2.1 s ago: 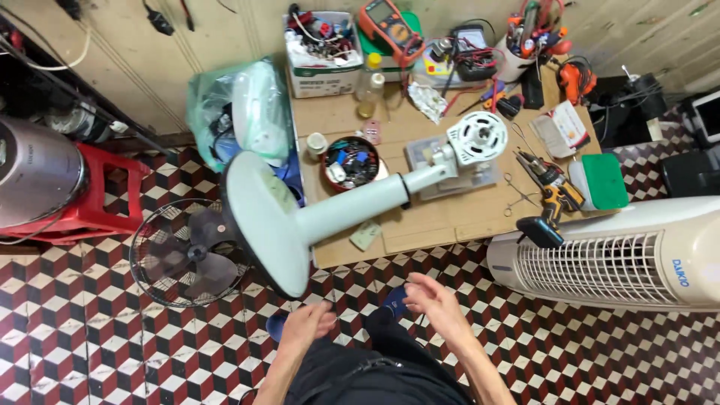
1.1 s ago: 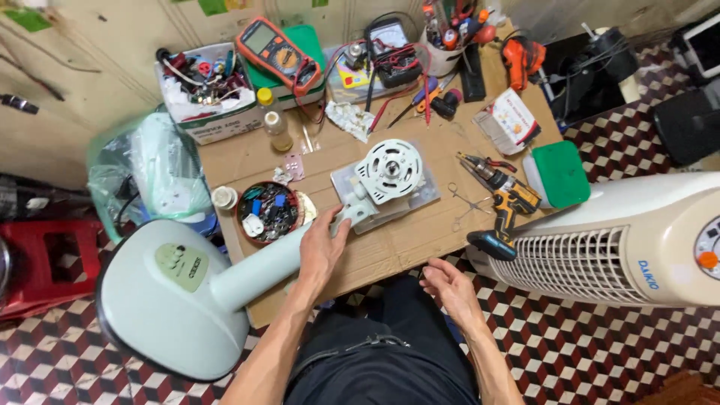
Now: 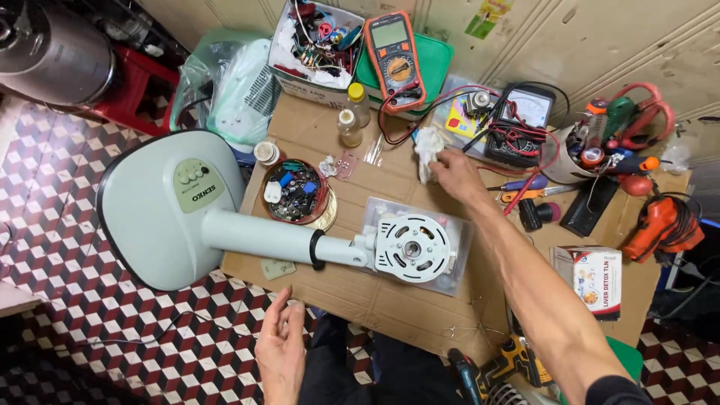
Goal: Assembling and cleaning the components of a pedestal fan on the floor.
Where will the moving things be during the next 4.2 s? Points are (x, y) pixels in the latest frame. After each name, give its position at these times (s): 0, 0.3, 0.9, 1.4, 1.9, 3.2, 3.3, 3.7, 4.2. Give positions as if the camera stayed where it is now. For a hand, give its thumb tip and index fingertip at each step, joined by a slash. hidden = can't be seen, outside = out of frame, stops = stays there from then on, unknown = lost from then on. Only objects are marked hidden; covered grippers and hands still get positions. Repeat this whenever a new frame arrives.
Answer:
crumpled white cleaning cloth: (428, 152) (484, 191) (345, 236) (359, 229) (368, 219) (359, 237) (365, 240) (367, 237) (378, 228)
left hand: (298, 309)/(286, 290) (375, 307)/(373, 276) (338, 224)/(348, 212) (367, 224)/(380, 208) (377, 216)/(381, 209) (368, 243)/(368, 229) (375, 247)/(376, 230) (377, 246)/(386, 213) (386, 230)/(388, 221)
right hand: (433, 163)/(437, 158) (518, 228)/(500, 218) (398, 317)/(392, 303) (435, 275)/(439, 265) (432, 273)/(435, 261) (420, 272)/(434, 263) stops

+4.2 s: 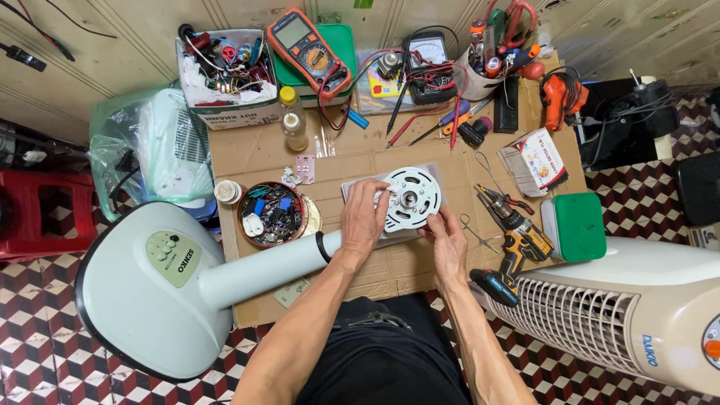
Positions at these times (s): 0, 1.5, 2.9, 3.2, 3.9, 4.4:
crumpled white cleaning cloth: (381, 195) (448, 207) (433, 173) (429, 179) (433, 186) (433, 189)
left hand: (386, 195)/(384, 186) (422, 229)/(418, 208) (409, 229)/(383, 173) stops
right hand: (432, 215)/(433, 204) (441, 207)/(447, 196) (427, 186)/(426, 174) (424, 180)/(429, 171) (434, 190)/(434, 182) (438, 205)/(428, 193)

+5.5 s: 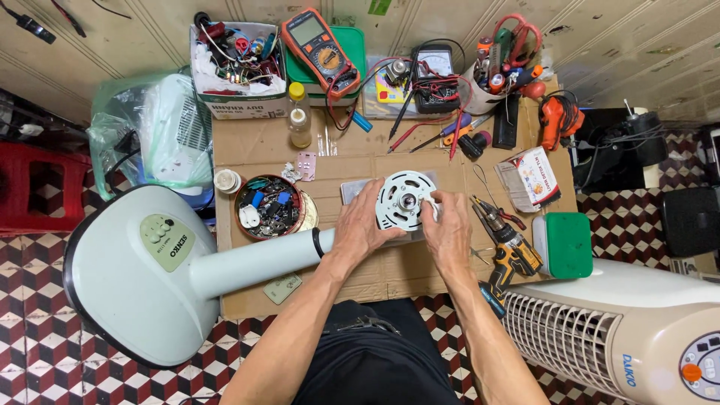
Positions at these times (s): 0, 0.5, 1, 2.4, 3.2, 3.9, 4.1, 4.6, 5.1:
crumpled white cleaning cloth: (431, 207) (439, 210) (447, 214) (425, 185) (427, 189) (431, 186) (443, 193) (393, 217) (421, 199)
right hand: (423, 204)/(431, 195) (422, 203)/(425, 199) (441, 210)/(444, 207) (422, 183)/(423, 178) (435, 194)/(423, 177) (424, 184)/(429, 181) (431, 194)/(439, 192) (395, 220)/(396, 212) (423, 202)/(427, 194)

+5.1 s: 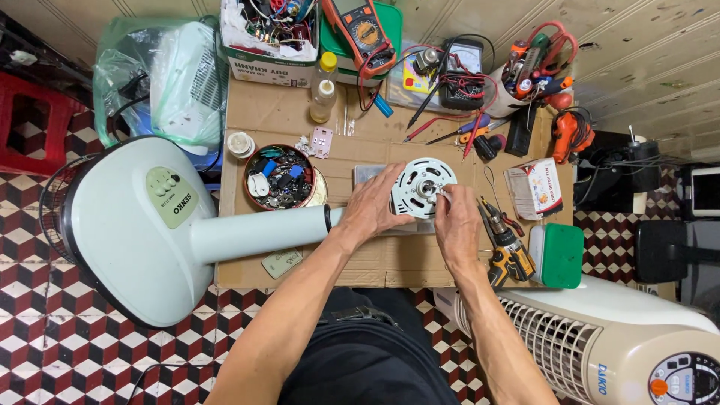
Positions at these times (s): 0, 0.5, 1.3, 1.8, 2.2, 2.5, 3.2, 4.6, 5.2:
crumpled white cleaning cloth: (440, 194) (439, 176) (471, 199) (442, 253) (387, 258) (396, 268) (457, 278) (470, 188) (491, 189)
left hand: (409, 224)/(400, 163) (409, 226)/(399, 167) (410, 232)/(401, 171) (411, 234)/(396, 173) (336, 254)/(325, 231) (382, 293)/(369, 260) (451, 279)/(446, 273) (472, 232)/(448, 173) (470, 228)/(441, 168)
right hand: (442, 197)/(446, 190) (434, 175)/(438, 167) (477, 205)/(478, 201) (449, 249)/(446, 241) (397, 255)/(380, 245) (402, 267)/(385, 251) (470, 281)/(456, 268) (471, 195)/(469, 191) (491, 188)/(488, 182)

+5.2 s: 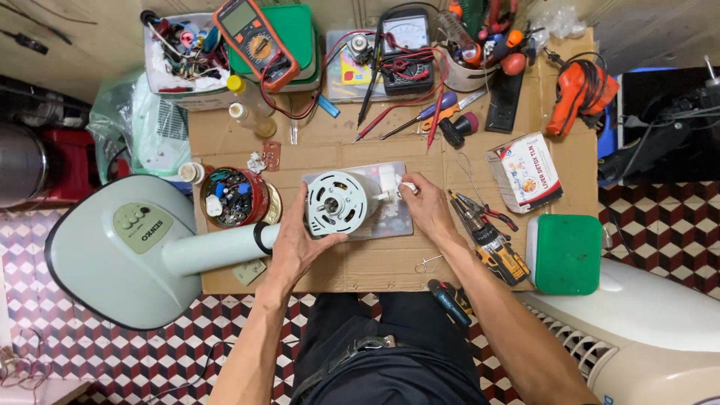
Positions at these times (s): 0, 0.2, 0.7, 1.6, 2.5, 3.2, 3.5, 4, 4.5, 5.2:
crumpled white cleaning cloth: (406, 188) (383, 195) (407, 183) (401, 193) (394, 185) (402, 186) (403, 184) (407, 183) hidden hidden
pale green pedestal fan body: (219, 249) (227, 245) (235, 247) (231, 248) (240, 241) (246, 237) (252, 236) stops
left hand: (345, 240)/(301, 182) (348, 239)/(305, 184) (347, 242)/(302, 184) (362, 232)/(313, 174) (251, 260)/(264, 260) (254, 250)/(277, 247) (287, 250)/(289, 246) (287, 249)/(286, 246) (278, 247)/(296, 239) (282, 240)/(300, 237)
right hand: (402, 187)/(404, 180) (389, 198)/(384, 188) (400, 188)/(397, 191) (389, 190)/(388, 194) (383, 190)/(377, 190) (392, 189)/(385, 187) (393, 188)/(387, 185) (395, 186)/(390, 184) (401, 176)/(395, 178) (399, 172)/(392, 178)

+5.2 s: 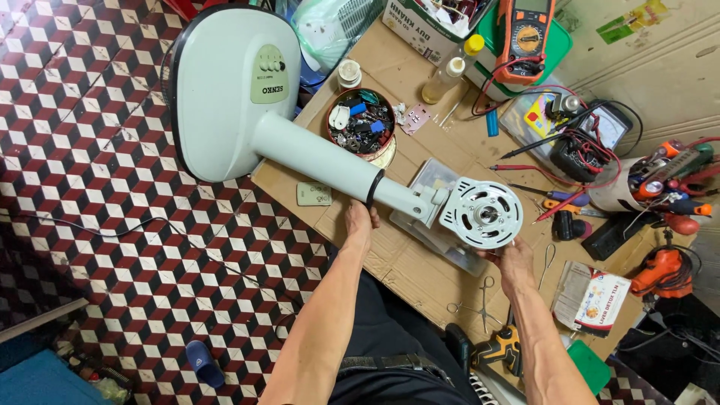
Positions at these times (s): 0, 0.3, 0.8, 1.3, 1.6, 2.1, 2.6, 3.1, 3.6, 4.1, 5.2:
crumpled white cleaning cloth: hidden hidden hidden (512, 254) (437, 294) (352, 248) (300, 161) (252, 79) (240, 92) (227, 102) (162, 91)
left hand: (352, 194)/(370, 206) (358, 199)/(371, 210) (352, 199)/(368, 214) (352, 205)/(367, 226) (405, 240)/(423, 253) (340, 243)/(357, 238) (258, 171)/(284, 141) (149, 69)/(124, 32) (183, 94)/(188, 81) (180, 90)/(186, 76) (162, 70)/(183, 80)
right hand: (506, 232)/(492, 229) (504, 234)/(491, 230) (501, 236)/(490, 230) (506, 244)/(495, 241) (457, 282)/(442, 274) (378, 238)/(360, 222) (291, 175)/(289, 165) (259, 85)/(265, 79) (240, 100)/(245, 92) (226, 103)/(232, 106) (164, 88)/(172, 89)

